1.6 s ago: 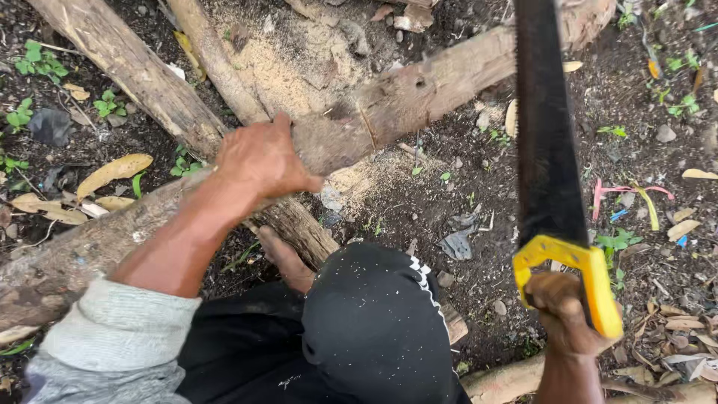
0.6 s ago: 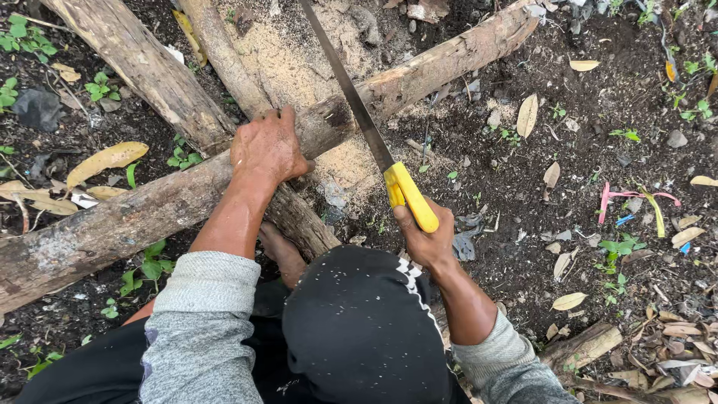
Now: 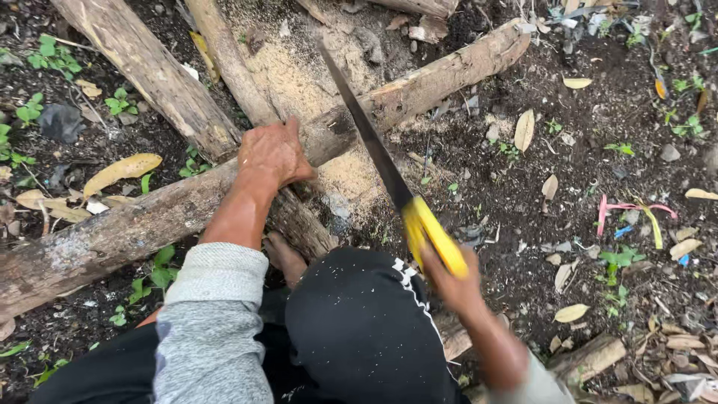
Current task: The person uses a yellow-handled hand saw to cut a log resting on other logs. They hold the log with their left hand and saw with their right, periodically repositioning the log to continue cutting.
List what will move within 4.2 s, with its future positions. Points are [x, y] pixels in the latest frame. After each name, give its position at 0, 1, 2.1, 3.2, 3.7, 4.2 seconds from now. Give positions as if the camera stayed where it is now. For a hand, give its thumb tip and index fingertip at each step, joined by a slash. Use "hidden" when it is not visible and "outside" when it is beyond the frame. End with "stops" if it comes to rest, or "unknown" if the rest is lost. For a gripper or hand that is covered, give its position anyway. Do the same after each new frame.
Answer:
yellow-handled hand saw: [395, 185] [416, 236] [356, 104] [420, 185] [422, 224] [414, 239]
long log with bark: [185, 210] [183, 203] [171, 203] [179, 193] [176, 194] [179, 199]
left hand: [311, 176]/[288, 136] [318, 170]/[288, 126] [318, 160]/[291, 119] [329, 163]/[311, 128] [333, 161]/[300, 119] [326, 167]/[292, 120]
right hand: [421, 247]/[418, 245] [424, 252]/[426, 239] [370, 152]/[380, 166] [441, 227]/[451, 222] [436, 244]/[444, 228] [420, 263]/[419, 243]

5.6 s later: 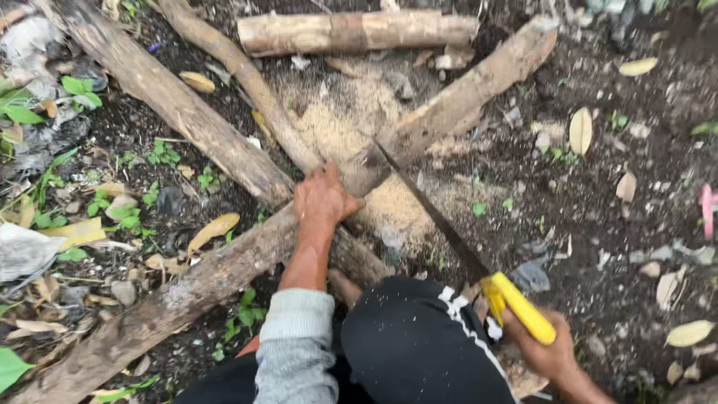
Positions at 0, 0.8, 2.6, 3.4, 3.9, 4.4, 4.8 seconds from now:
yellow-handled hand saw: [466, 256] [392, 169] [393, 174] [467, 264] [458, 206] [619, 257] [619, 257]
long log with bark: [241, 258] [242, 260] [251, 254] [249, 255] [237, 264] [298, 306] [314, 283]
left hand: [361, 204]/[328, 162] [367, 203]/[333, 175] [373, 195]/[332, 167] [371, 197]/[332, 171] [358, 199]/[332, 158] [377, 292]/[359, 227] [355, 287]/[338, 220]
right hand: [481, 284]/[479, 273] [434, 223]/[446, 231] [437, 213]/[440, 211] [490, 287]/[489, 287] [485, 247]/[488, 247] [623, 253]/[665, 241] outside/[655, 37]

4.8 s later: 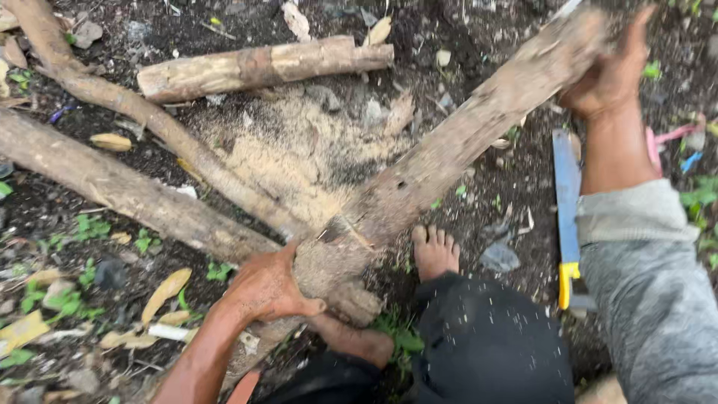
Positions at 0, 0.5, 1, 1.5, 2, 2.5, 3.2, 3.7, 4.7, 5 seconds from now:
long log with bark: [275, 320] [262, 316] [247, 335] [227, 361] [216, 363] [209, 358] [172, 390] [207, 349] [226, 295] [223, 285]
short sawn-off log piece: [471, 129] [454, 146] [453, 149] [551, 126] outside [214, 30] hidden hidden hidden hidden
left hand: [316, 315]/[292, 246] [372, 200]/[334, 179] [412, 214]/[372, 191] [401, 243]/[359, 207] [380, 249]/[342, 213] [377, 243]/[342, 205] outside/[134, 391] [198, 392]/[154, 368] [307, 249]/[264, 212] [318, 237]/[270, 199]
right hand: outside [524, 44]/[513, 51] [533, 42]/[516, 51] [654, 100]/[661, 55] outside [461, 184]/[472, 168] [349, 285]/[300, 241] [373, 222]/[336, 191] [368, 264]/[342, 234] [360, 255]/[342, 232]

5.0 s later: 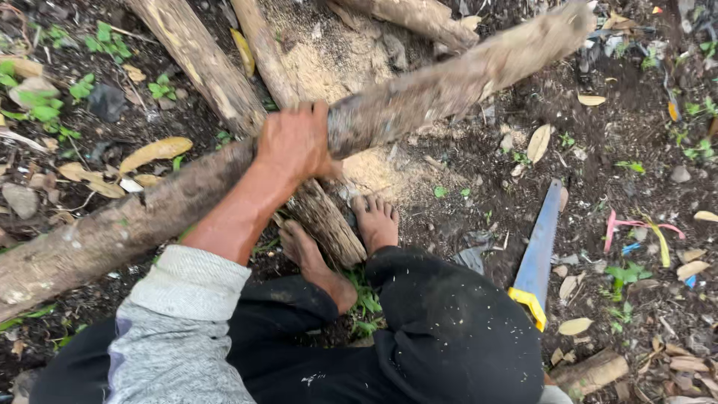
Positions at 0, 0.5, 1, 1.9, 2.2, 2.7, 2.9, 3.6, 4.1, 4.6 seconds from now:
yellow-handled hand saw: [538, 256] [536, 251] [561, 255] [410, 172] [416, 169] [548, 172] [533, 201] [455, 220] stops
long log with bark: [224, 174] [214, 186] [232, 197] [236, 219] [236, 219] [244, 184] [248, 184] [257, 185] [259, 185] [253, 185]
left hand: [336, 173]/[308, 117] [308, 175]/[288, 122] [312, 182]/[309, 128] [244, 258]/[216, 200] [210, 266]/[193, 217] [220, 230]/[195, 171] [220, 233]/[196, 176] [229, 233]/[203, 176] stops
right hand: [363, 208]/[356, 181] [372, 239]/[358, 187] [381, 216]/[374, 189] [438, 207]/[445, 204] [441, 213]/[448, 212] [505, 214]/[517, 218] [497, 222]/[531, 220] [354, 98]/[385, 118] [354, 137]/[381, 142] [346, 151]/[374, 139]

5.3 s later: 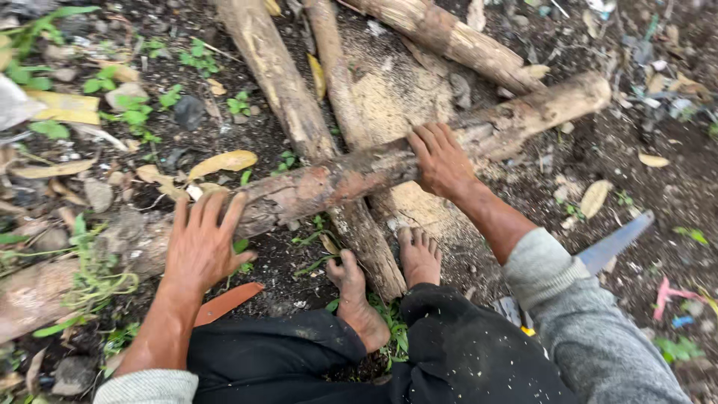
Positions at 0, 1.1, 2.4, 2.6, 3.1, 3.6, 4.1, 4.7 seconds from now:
yellow-handled hand saw: [595, 256] [595, 256] [626, 247] [541, 237] [459, 204] [448, 216] [426, 210] [424, 183]
long log with bark: [292, 193] [285, 181] [273, 197] [271, 196] [277, 196] [278, 198] [274, 203] [274, 203]
left hand: [244, 247]/[237, 185] [298, 183]/[302, 146] [340, 209]/[336, 159] [342, 199]/[345, 158] [355, 182]/[361, 142] [375, 207]/[361, 145] stops
right hand: [409, 156]/[397, 116] [415, 192]/[428, 144] [575, 330]/[587, 316] [556, 338]/[546, 321] [473, 262]/[483, 252] [454, 272]/[462, 265] [440, 271]/[445, 271] [445, 248]/[446, 248]

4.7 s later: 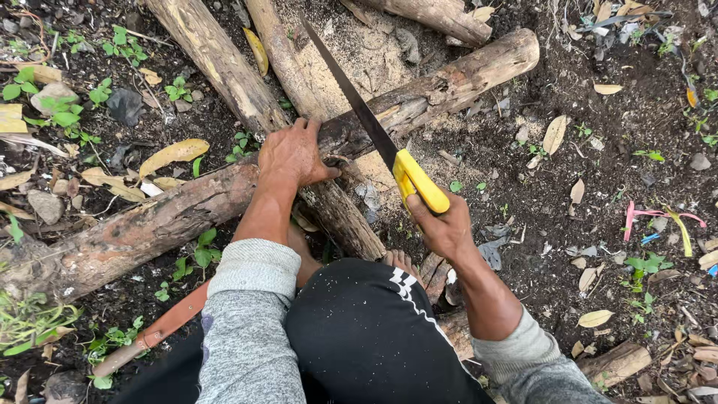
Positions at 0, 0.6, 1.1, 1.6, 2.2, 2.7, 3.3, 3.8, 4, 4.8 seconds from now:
yellow-handled hand saw: [381, 144] [399, 174] [414, 211] [428, 220] [416, 203] [388, 152] [384, 140] [389, 135] [437, 192] [410, 199]
long log with bark: [236, 189] [239, 189] [241, 191] [240, 190] [241, 185] [242, 185] [227, 181] [168, 203] [153, 209] [237, 184]
left hand: [338, 180]/[314, 121] [338, 183]/[315, 126] [334, 182]/[315, 124] [334, 177]/[315, 121] [324, 170]/[313, 120] [327, 171]/[316, 111] [329, 162]/[322, 124] [331, 157]/[321, 104] [339, 160]/[315, 103] [326, 168]/[316, 112]
right hand: [411, 204]/[415, 205] [429, 230]/[432, 226] [435, 260]/[440, 242] [443, 262]/[444, 243] [437, 244]/[440, 233] [414, 212]/[418, 209] [419, 207]/[425, 212] [429, 189]/[433, 192] [467, 233]/[469, 234] [427, 233]/[431, 221]

